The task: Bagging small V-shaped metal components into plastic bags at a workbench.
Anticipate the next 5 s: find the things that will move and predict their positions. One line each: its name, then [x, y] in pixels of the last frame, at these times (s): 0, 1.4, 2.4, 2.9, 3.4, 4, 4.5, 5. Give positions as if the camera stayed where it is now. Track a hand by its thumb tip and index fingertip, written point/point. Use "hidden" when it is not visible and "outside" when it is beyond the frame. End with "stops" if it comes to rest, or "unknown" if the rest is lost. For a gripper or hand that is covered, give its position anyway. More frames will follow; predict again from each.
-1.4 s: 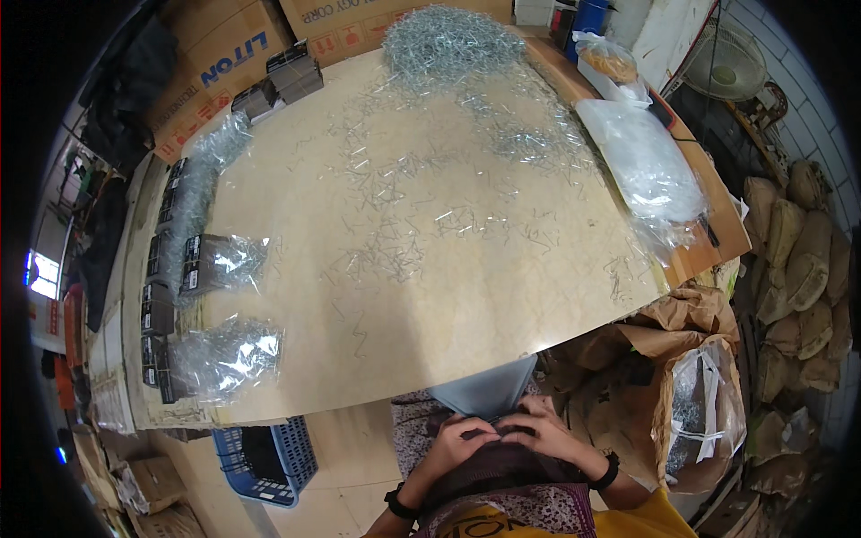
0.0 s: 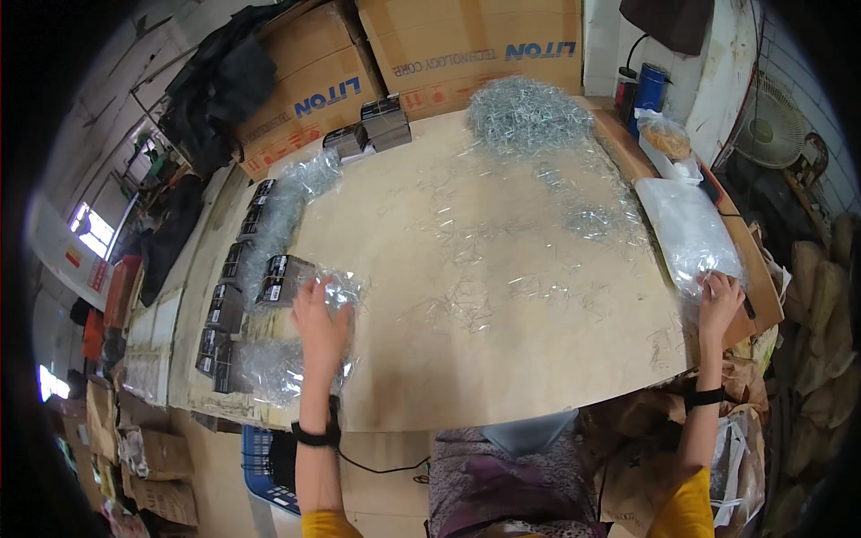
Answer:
small clear plastic bag: [713, 278] [537, 492] [530, 482] [526, 478] [527, 484] [530, 484] [529, 490] [532, 480]
bunch of V-shaped metal pieces: [509, 280] [509, 280] [519, 290] [477, 303] [545, 375] [535, 388] [532, 429] [538, 460]
left hand: [346, 308]/[326, 278] [527, 484]/[526, 481] [524, 471]/[526, 464] [521, 469]/[522, 462] [522, 469]/[521, 463] [522, 475]/[522, 468] stops
right hand: [703, 281]/[710, 270] [545, 465]/[543, 466] [542, 316]/[568, 259] [481, 316]/[468, 297] [589, 393]/[556, 374] [504, 448]/[509, 392] [503, 460]/[514, 403] [548, 460]/[553, 445]

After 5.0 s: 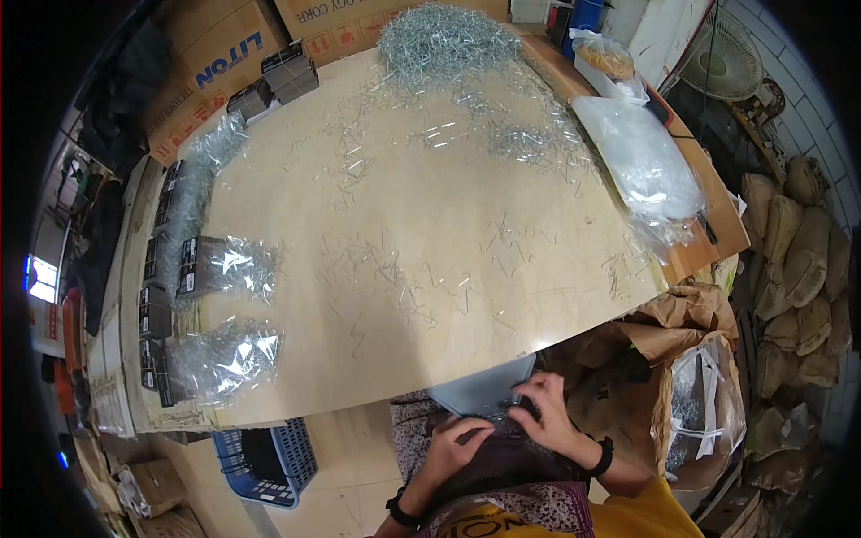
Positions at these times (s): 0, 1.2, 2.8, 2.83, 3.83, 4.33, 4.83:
small clear plastic bag: [500, 433] [501, 437] [397, 346] [397, 345] [369, 352] [453, 363] [422, 346]
left hand: [489, 433]/[487, 426] [492, 434]/[491, 429] [404, 366]/[383, 324] [402, 365]/[382, 326] [383, 358]/[368, 341] [461, 367]/[455, 350] [427, 359]/[415, 338]
right hand: [514, 409]/[516, 392] [508, 416]/[487, 402] [462, 335]/[437, 314] [453, 337]/[428, 317] [489, 294]/[496, 242] [480, 357]/[476, 342] [529, 336]/[526, 320]

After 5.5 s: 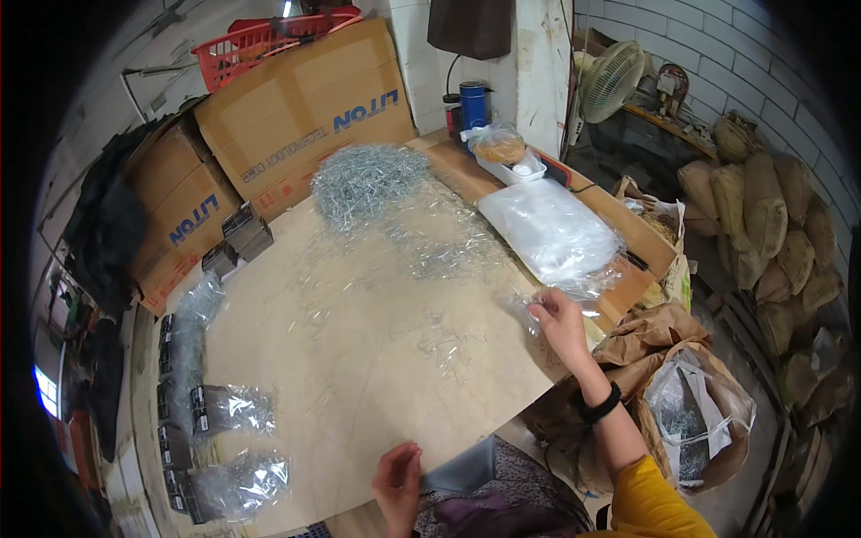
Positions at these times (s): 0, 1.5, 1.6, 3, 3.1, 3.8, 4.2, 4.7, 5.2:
small clear plastic bag: hidden [583, 299] [577, 308] [494, 509] stops
bunch of V-shaped metal pieces: [435, 261] [435, 261] [435, 261] [435, 261] [435, 261] [435, 261] [415, 326] [425, 406] [422, 417]
left hand: [417, 459]/[410, 446] [425, 465]/[414, 454] [428, 467]/[415, 455] [482, 515]/[471, 515] [476, 505]/[467, 501] [485, 503]/[483, 498] stops
right hand: [531, 310]/[534, 305] [595, 310]/[594, 313] [596, 321]/[592, 322] [507, 499]/[516, 496] [500, 487]/[503, 478] [443, 355]/[431, 319] [423, 347]/[405, 328] [478, 401]/[445, 394] [457, 418]/[421, 408]

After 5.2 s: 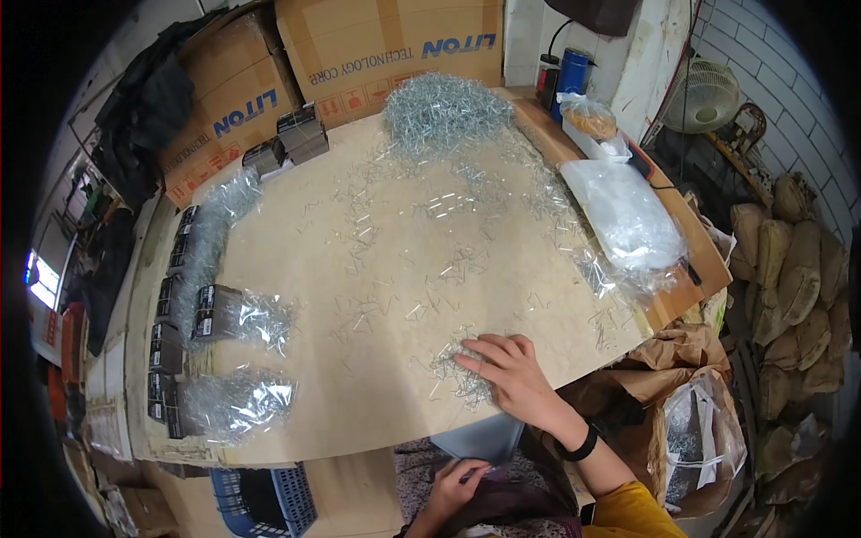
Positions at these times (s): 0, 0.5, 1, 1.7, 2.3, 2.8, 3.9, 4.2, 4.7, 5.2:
small clear plastic bag: [498, 477] [497, 479] [504, 477] [502, 471] [500, 472] [500, 470] [506, 473] [500, 471] [494, 479] [393, 395]
bunch of V-shaped metal pieces: [468, 369] [459, 382] [496, 456] hidden hidden hidden hidden hidden hidden hidden
left hand: [485, 469]/[483, 464] [488, 474]/[485, 467] [490, 480]/[487, 473] [491, 475]/[486, 469] [490, 474]/[487, 468] [489, 474]/[486, 469] [492, 475]/[490, 469] [494, 478]/[492, 472] [493, 489]/[493, 484] [381, 402]/[366, 388]
right hand: [494, 377]/[463, 359] [467, 429]/[459, 374] [500, 366]/[504, 331] [500, 386]/[472, 366] [511, 398]/[484, 383] [507, 418]/[482, 400] [502, 428]/[475, 412] [512, 461]/[512, 452] [507, 484]/[498, 477] [584, 383]/[584, 381]

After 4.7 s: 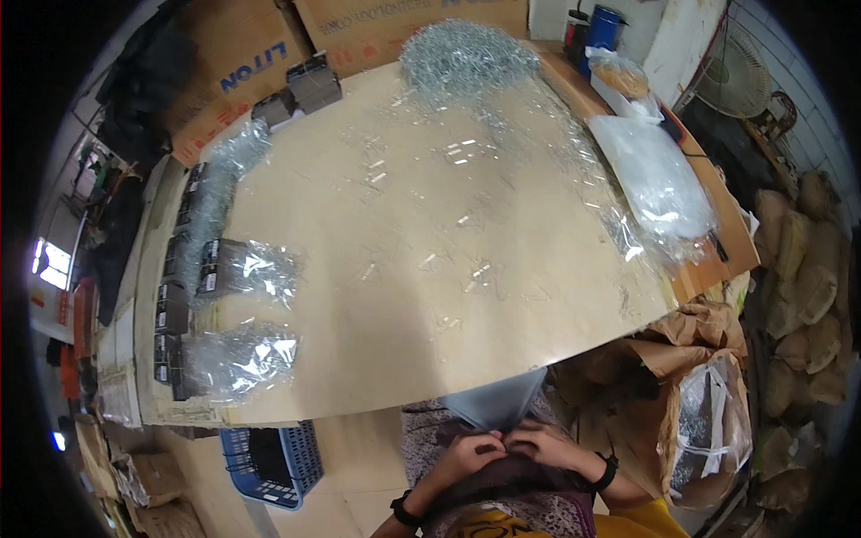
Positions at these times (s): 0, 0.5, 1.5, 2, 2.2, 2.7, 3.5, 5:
small clear plastic bag: [503, 445] [402, 351] [271, 268] stops
small clear plastic bag: hidden hidden hidden [677, 210] [677, 220] [631, 330] [507, 446] [504, 442]
left hand: [500, 455]/[501, 450] [390, 358]/[375, 342] [418, 357]/[403, 328] [406, 348]/[396, 334] [406, 348]/[398, 336] [425, 369]/[411, 349] [495, 433]/[495, 412] [494, 435]/[494, 427]
right hand: [515, 452]/[507, 443] [606, 351]/[606, 349] [673, 217]/[676, 209] [673, 207]/[675, 201] [677, 215]/[679, 218] [640, 328]/[639, 332] [515, 425]/[515, 425] [468, 270]/[458, 226]

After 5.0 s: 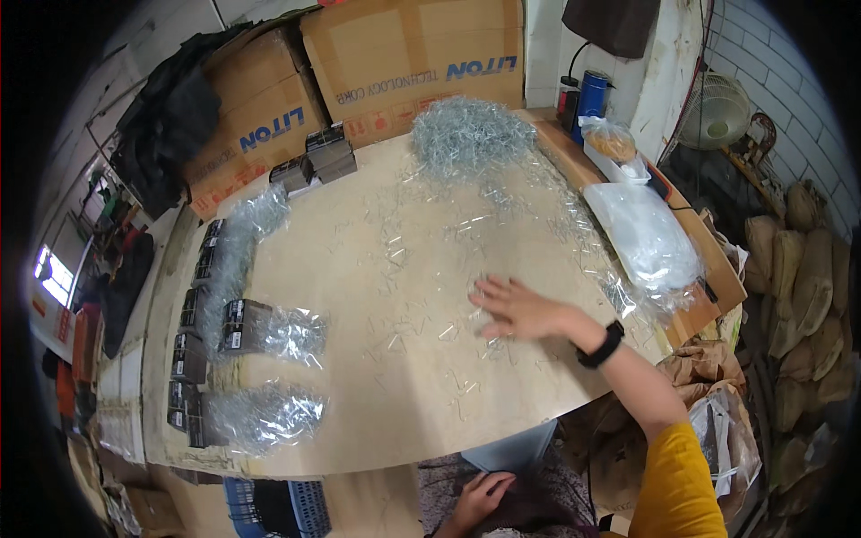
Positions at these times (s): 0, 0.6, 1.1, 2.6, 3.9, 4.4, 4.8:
bunch of V-shaped metal pieces: [484, 324] [468, 391] [492, 400] [517, 450] [517, 464] [531, 476] hidden
left hand: [511, 483]/[511, 477] [511, 483]/[512, 475] [514, 482]/[514, 474] [523, 497]/[521, 491] [518, 488]/[514, 483] stops
right hand: [484, 336]/[473, 295] [427, 381]/[422, 317] [519, 401]/[480, 391] [508, 450]/[502, 409] [500, 458]/[491, 435] [541, 470]/[543, 453] [528, 492]/[523, 478]

